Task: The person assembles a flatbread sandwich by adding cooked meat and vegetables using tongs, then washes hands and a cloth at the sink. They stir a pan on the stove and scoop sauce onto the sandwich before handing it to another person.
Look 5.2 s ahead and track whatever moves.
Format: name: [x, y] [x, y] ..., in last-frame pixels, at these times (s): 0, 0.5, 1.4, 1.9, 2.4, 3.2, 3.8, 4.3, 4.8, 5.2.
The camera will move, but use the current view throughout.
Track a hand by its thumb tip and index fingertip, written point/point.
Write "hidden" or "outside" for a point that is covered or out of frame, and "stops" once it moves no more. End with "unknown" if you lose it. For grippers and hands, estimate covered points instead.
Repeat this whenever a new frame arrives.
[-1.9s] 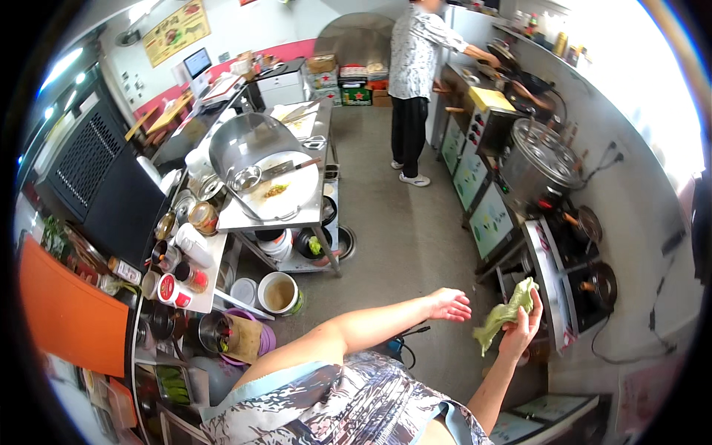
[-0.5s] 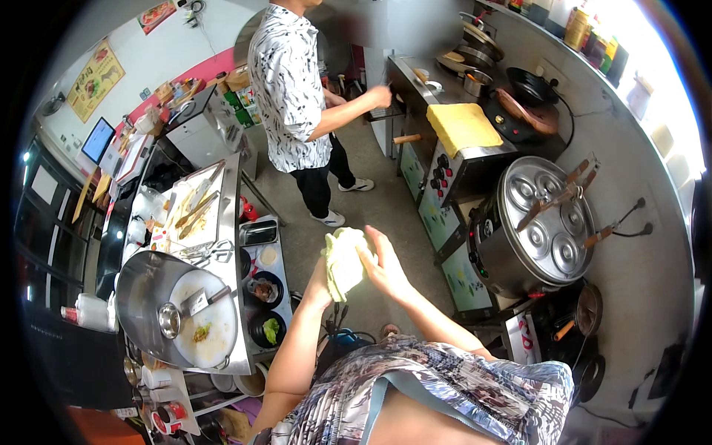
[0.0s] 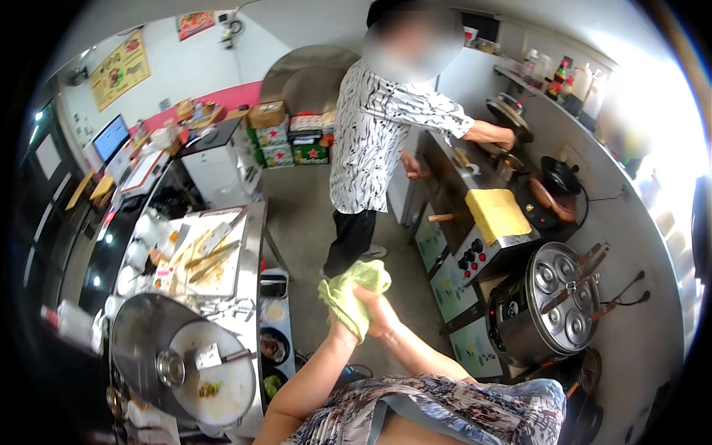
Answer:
light green cloth: [352, 291] [325, 275] [272, 291] [277, 290] [361, 181] stops
steel ladle: hidden hidden hidden hidden [574, 371] [528, 348] [535, 348] [523, 347] [496, 340] [497, 330]
small metal mesh skimmer: hidden hidden hidden hidden [508, 308] [508, 308] [508, 308] [508, 308] [492, 286] [487, 276]
left hand: [339, 283]/[355, 272] [310, 287]/[312, 277] [271, 295]/[276, 289] [222, 325]/[214, 317] [282, 321]/[276, 319] [348, 293]/[350, 287] [385, 277]/[381, 274] [473, 318]/[480, 305] [465, 295]/[467, 296] [460, 285]/[460, 292]
right hand: [355, 284]/[346, 280] [308, 278]/[304, 278] [265, 304]/[270, 281] [373, 347]/[380, 342] [474, 393]/[475, 397] [522, 371]/[528, 364] [525, 370]/[534, 363] [520, 364]/[515, 365] [495, 354]/[493, 354] [495, 349]/[492, 345]

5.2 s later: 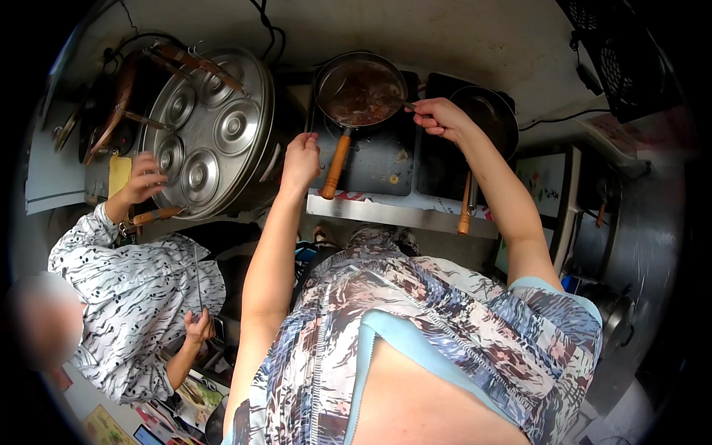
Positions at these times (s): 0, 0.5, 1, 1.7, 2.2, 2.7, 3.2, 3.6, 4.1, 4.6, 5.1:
steel ladle: [400, 105] [391, 87] [391, 77] [366, 74] [379, 90] [369, 91] [383, 87] [388, 87] [372, 67] [397, 73] [399, 88]
small metal mesh skimmer: [318, 100] [312, 86] [327, 82] [320, 79] [336, 90] [329, 90] [321, 87] [315, 80] [322, 63] [323, 80] [321, 76]
left hand: [311, 137]/[318, 135] [303, 131]/[310, 134] [316, 117]/[323, 121] [314, 115]/[321, 119] [325, 119]/[332, 125] [321, 121]/[329, 125] [305, 119]/[304, 121] [303, 121]/[300, 118] [301, 116]/[298, 113] [305, 127]/[303, 125] [300, 125]/[298, 125]
right hand: [418, 110]/[409, 110] [413, 102]/[406, 103] [409, 98]/[401, 88] [404, 111]/[397, 94] [411, 132]/[401, 104] [401, 128]/[391, 104] [409, 108]/[402, 95] [412, 106]/[405, 93] [394, 84]/[383, 69] [422, 75]/[411, 71] [419, 89]/[415, 92]

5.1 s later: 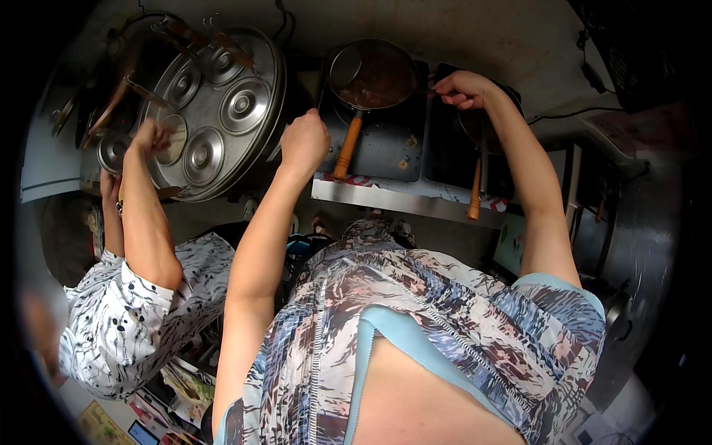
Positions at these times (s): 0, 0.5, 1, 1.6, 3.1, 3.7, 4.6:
steel ladle: [418, 90] [422, 89] [412, 77] [402, 81] [422, 90] [408, 82] [393, 86]
small metal mesh skimmer: [338, 78] [342, 75] [361, 87] [360, 85] [333, 89] [364, 85] [362, 80]
reddish-brown braised meat: hidden hidden [384, 62] [372, 77] [345, 79] [375, 75] [371, 66]
left hand: [318, 123]/[315, 124] [319, 116]/[318, 118] [336, 118]/[343, 124] [335, 123]/[345, 125] [313, 134]/[324, 133] [338, 124]/[349, 126] [341, 113]/[351, 117]
right hand: [439, 90]/[435, 94] [448, 99]/[438, 98] [445, 97]/[433, 93] [434, 111]/[425, 95] [446, 94]/[442, 99] [433, 103]/[428, 92] [400, 136]/[405, 105]

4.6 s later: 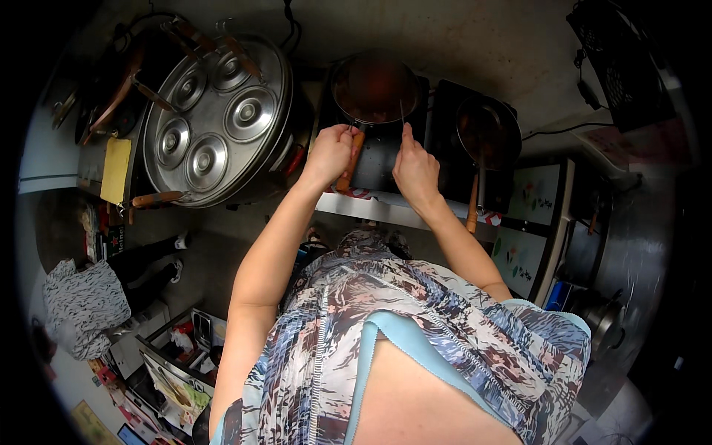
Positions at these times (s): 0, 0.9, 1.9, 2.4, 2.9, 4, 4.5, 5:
steel ladle: [400, 107] [398, 106] [172, 312] [153, 377] [153, 373] [151, 382] [134, 362] [151, 311]
small metal mesh skimmer: [372, 100] [375, 93] [166, 343] [157, 394] [160, 388] [163, 407] [137, 365] [143, 299]
reddish-brown braised meat: [380, 87] [387, 79] [153, 346] [149, 396] stops
left hand: [351, 131]/[359, 135] [356, 121]/[363, 127] [197, 368]/[200, 358] [173, 398]/[172, 392] [167, 387]/[167, 383] [174, 408]/[177, 407] [156, 384]/[157, 377] [151, 327]/[159, 322]
right hand: [405, 155]/[411, 126] [389, 148]/[400, 125] [207, 320]/[190, 311] [159, 369]/[155, 367] [152, 365]/[153, 365] [148, 372]/[147, 375] [143, 361]/[144, 355] [170, 343]/[173, 328]

